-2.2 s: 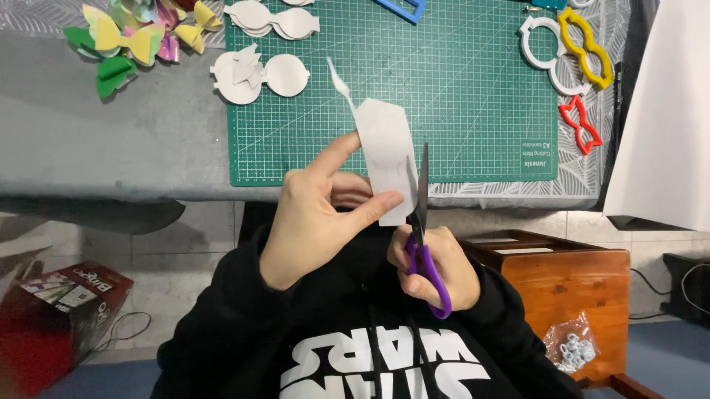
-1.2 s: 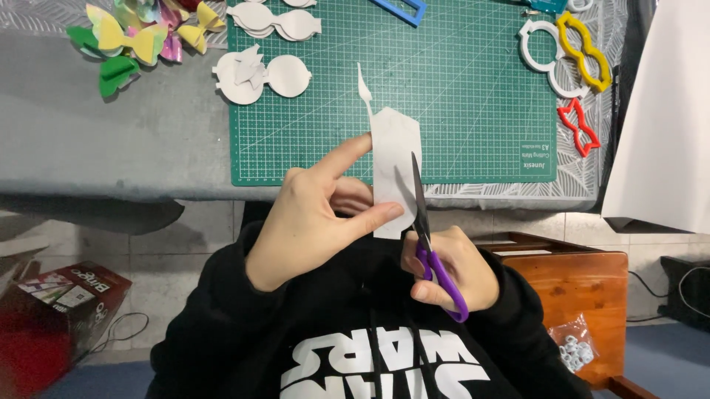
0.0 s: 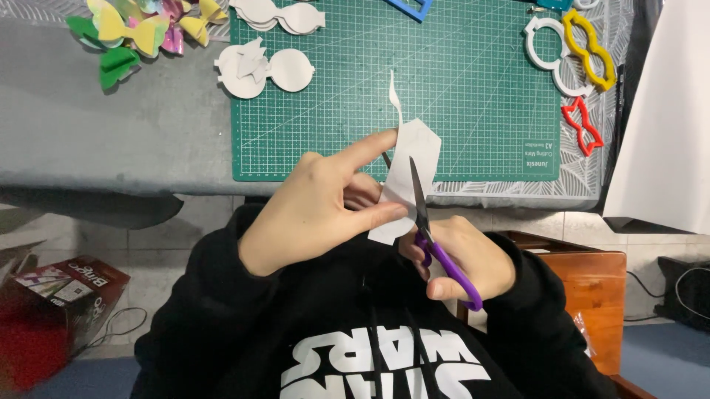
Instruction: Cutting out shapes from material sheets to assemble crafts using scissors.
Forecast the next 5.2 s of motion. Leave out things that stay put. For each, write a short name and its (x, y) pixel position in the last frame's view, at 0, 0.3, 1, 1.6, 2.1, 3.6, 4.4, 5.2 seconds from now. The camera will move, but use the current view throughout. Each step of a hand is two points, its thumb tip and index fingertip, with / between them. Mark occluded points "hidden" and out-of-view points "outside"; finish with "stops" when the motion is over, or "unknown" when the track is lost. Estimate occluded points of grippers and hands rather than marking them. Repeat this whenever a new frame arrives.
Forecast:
purple-handled scissors: (425, 228) (426, 228) (426, 228) (425, 231) (424, 224) (426, 202) (419, 203) (435, 190)
white strip of craft material: (407, 181) (407, 181) (411, 185) (411, 190) (412, 188) (413, 195) (406, 193) (422, 202)
left hand: (401, 213)/(405, 130) (400, 213)/(405, 130) (398, 218)/(410, 139) (398, 220)/(420, 147) (397, 196)/(412, 127) (404, 204)/(409, 115) (406, 183)/(395, 183) (414, 184)/(414, 189)
right hand: (433, 294)/(426, 263) (432, 292)/(440, 264) (437, 291)/(446, 260) (433, 295)/(452, 264) (421, 284)/(423, 263) (399, 275)/(402, 261) (395, 275)/(398, 258) (408, 273)/(381, 234)

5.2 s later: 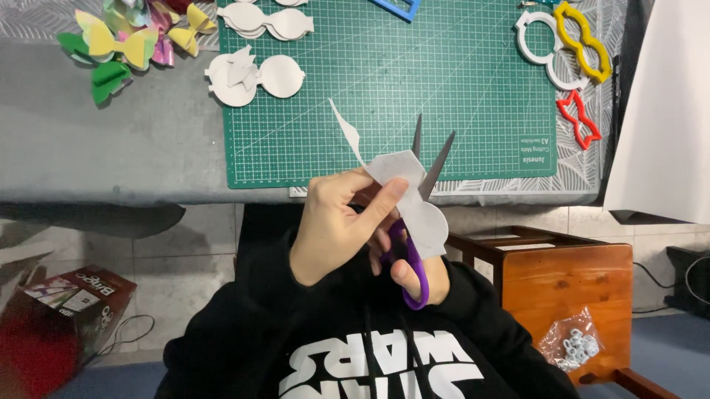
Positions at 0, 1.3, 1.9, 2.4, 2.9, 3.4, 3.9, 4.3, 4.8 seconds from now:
purple-handled scissors: (426, 191) (429, 197) (422, 206) (421, 212) (422, 214) stops
white strip of craft material: (412, 203) (414, 207) (405, 207) (402, 207) (401, 206) (397, 207) (396, 209) (393, 210) (390, 213)
left hand: (402, 186)/(404, 190) (404, 192)/(403, 206) (399, 193)/(397, 193) (399, 190)/(388, 196) (399, 188)/(394, 188) (397, 190)/(390, 194) (400, 189)/(383, 204) (399, 190)/(383, 206) (400, 193)/(377, 208)
right hand: (400, 275)/(375, 236) (412, 278)/(382, 233) (408, 279)/(401, 261) (415, 280)/(388, 258) (414, 277)/(398, 265) (406, 280)/(404, 260) (413, 279)/(390, 250) (410, 279)/(409, 254) (415, 285)/(410, 257)

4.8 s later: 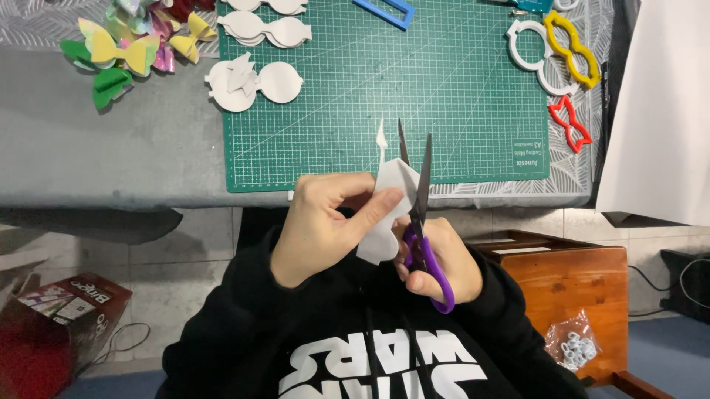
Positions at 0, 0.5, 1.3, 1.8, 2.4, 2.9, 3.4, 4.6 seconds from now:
white strip of craft material: (387, 214) (384, 218) (387, 211) (386, 214) (387, 214) (400, 219) (398, 220) (366, 176)
left hand: (397, 194)/(374, 209) (396, 197)/(377, 206) (393, 188)/(385, 188) (392, 191)/(391, 184) (394, 192)/(390, 187) (399, 192)/(396, 190) (399, 195)/(396, 192) (379, 163)/(377, 162)
right hand: (413, 285)/(407, 257) (415, 282)/(418, 258) (421, 289)/(420, 255) (420, 287)/(434, 257) (421, 287)/(443, 256) (405, 281)/(395, 260) (403, 280)/(389, 260) (423, 290)/(423, 266)

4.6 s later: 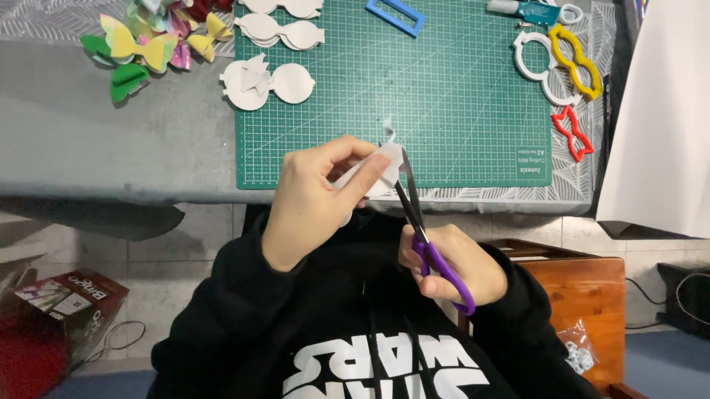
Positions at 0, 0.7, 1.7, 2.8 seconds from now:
purple-handled scissors: (417, 222) (422, 210) (433, 190) (423, 207)
white strip of craft material: (373, 175) (382, 197) (379, 156) (402, 125)
left hand: (387, 162)/(384, 162) (396, 182)/(391, 180) (422, 195)/(416, 177) (400, 171)/(389, 170)
right hand: (427, 287)/(426, 266) (426, 274)/(437, 251) (409, 241)/(416, 235) (419, 271)/(420, 245)

